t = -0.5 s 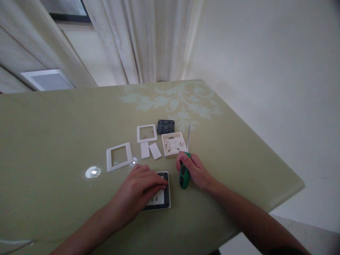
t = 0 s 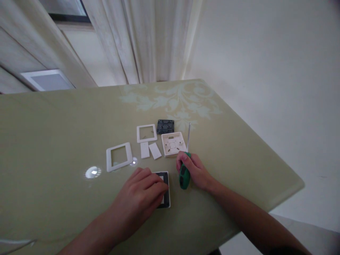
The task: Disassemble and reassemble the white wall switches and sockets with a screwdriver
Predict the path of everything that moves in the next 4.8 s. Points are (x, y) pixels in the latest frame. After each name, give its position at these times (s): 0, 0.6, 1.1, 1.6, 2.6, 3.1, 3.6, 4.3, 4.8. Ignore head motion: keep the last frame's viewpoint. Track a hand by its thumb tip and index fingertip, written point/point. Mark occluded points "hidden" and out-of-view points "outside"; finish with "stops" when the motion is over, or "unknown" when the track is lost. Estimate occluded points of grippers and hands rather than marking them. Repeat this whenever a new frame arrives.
green-handled screwdriver: (186, 161) (186, 162) (187, 161) (187, 162) (187, 162) (178, 161) (191, 155) outside outside
white wall socket with dark rim: (160, 191) (161, 192) (161, 192) (162, 190) (162, 188) (157, 189) (158, 200) (149, 210) (147, 217)
left hand: (163, 188)/(168, 191) (163, 189)/(167, 193) (166, 189)/(164, 191) (169, 184)/(165, 189) (166, 182)/(164, 183) (159, 178)/(164, 171) (167, 194)/(163, 183) (161, 202)/(159, 191) (158, 206)/(155, 195)
right hand: (181, 153)/(180, 169) (181, 153)/(179, 170) (181, 152)/(179, 169) (182, 153)/(180, 170) (181, 154)/(180, 171) (178, 162)/(171, 164) (195, 152)/(200, 145) (165, 252)/(174, 231) (145, 247)/(153, 221)

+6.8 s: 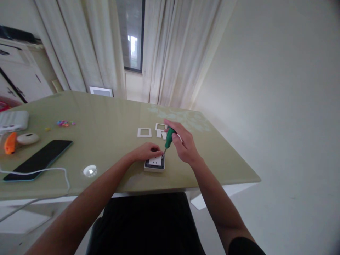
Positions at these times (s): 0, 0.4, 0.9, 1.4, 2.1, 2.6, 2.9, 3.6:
right hand: (171, 134)/(162, 122) (168, 131)/(162, 122) (163, 134)/(167, 135) (168, 142)/(167, 135) (165, 140)/(170, 136) (164, 139)/(167, 135) (166, 140)/(163, 134) (165, 135)/(160, 125)

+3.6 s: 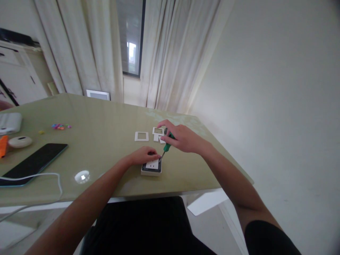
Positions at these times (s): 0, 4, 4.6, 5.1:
green-handled screwdriver: (167, 146) (166, 126) (168, 127) (173, 123)
white wall socket with dark rim: (151, 166) (152, 163) (181, 151) (204, 143)
left hand: (162, 156)/(156, 160) (158, 149)/(154, 149) unknown
right hand: (163, 139)/(158, 129) (163, 128)/(164, 125) (166, 130)/(160, 126) (167, 122)/(172, 122)

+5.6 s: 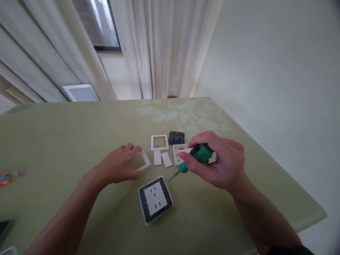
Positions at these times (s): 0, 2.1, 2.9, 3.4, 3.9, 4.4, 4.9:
green-handled screwdriver: (190, 161) (283, 120) (216, 152) (181, 146) (179, 150) (178, 155) (211, 166)
white socket cover frame: (139, 161) (239, 161) stops
white switch back box: (181, 154) (188, 155) (167, 186) (163, 188) (163, 188) (163, 188) (164, 193)
black switch module: (177, 138) (177, 138) (176, 138) (165, 155) (163, 161) (158, 159) (162, 182)
left hand: (138, 173)/(143, 156) (179, 172)/(183, 160) (160, 207)/(171, 179) (162, 165)/(161, 137) (154, 170)/(163, 142) (157, 175)/(158, 146) (156, 198)/(162, 171)
right hand: (178, 155)/(191, 151) (274, 112)/(298, 102) (175, 146)/(176, 136) (168, 157)/(160, 138) unknown

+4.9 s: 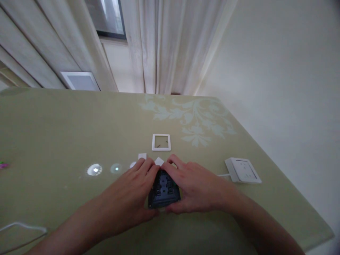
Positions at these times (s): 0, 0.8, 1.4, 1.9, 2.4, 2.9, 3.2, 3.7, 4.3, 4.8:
green-handled screwdriver: (219, 176) (219, 179) (220, 180) (220, 180) (202, 177) (206, 174) (204, 173) (183, 178) (180, 179) (183, 178)
white switch back box: (165, 203) (165, 210) (166, 210) (165, 211) (169, 204) (169, 204) (169, 204) (166, 199) (164, 198) (164, 198)
black switch module: (164, 189) (164, 193) (166, 193) (165, 193) (169, 198) (169, 198) (169, 198) (166, 194) (164, 193) (164, 193)
left hand: (155, 205)/(163, 175) (148, 209)/(159, 186) (151, 208)/(160, 187) (151, 209)/(161, 185) (160, 144)/(159, 146) (161, 144)/(157, 143) (159, 141)/(161, 142) (143, 186)/(148, 186) (146, 195)/(151, 196) (145, 192)/(144, 195)
right hand: (166, 214)/(161, 172) (174, 206)/(165, 181) (179, 200)/(172, 185) (177, 203)/(172, 184) (179, 184)/(179, 156) (184, 180)/(181, 153) (182, 179)/(180, 155) (177, 190)/(177, 179) (174, 191)/(175, 179) (173, 191)/(173, 176)

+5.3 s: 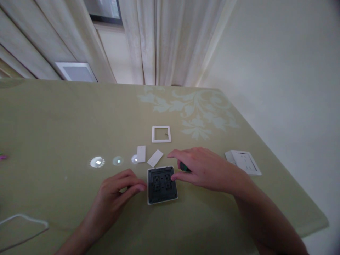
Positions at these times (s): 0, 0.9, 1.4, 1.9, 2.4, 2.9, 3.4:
green-handled screwdriver: (184, 166) (183, 167) (181, 169) (180, 169) (180, 169) (181, 169) (199, 149)
left hand: (144, 182)/(148, 186) (144, 183)/(151, 183) (142, 189)/(155, 187) (150, 187)/(156, 185) (147, 188)/(156, 187) (149, 188)/(155, 182) (155, 198)/(155, 169)
right hand: (170, 178)/(169, 161) (168, 178)/(168, 162) (168, 180)/(166, 164) (167, 180)/(165, 164) (167, 181)/(166, 165) (166, 178)/(165, 163) (176, 141)/(195, 170)

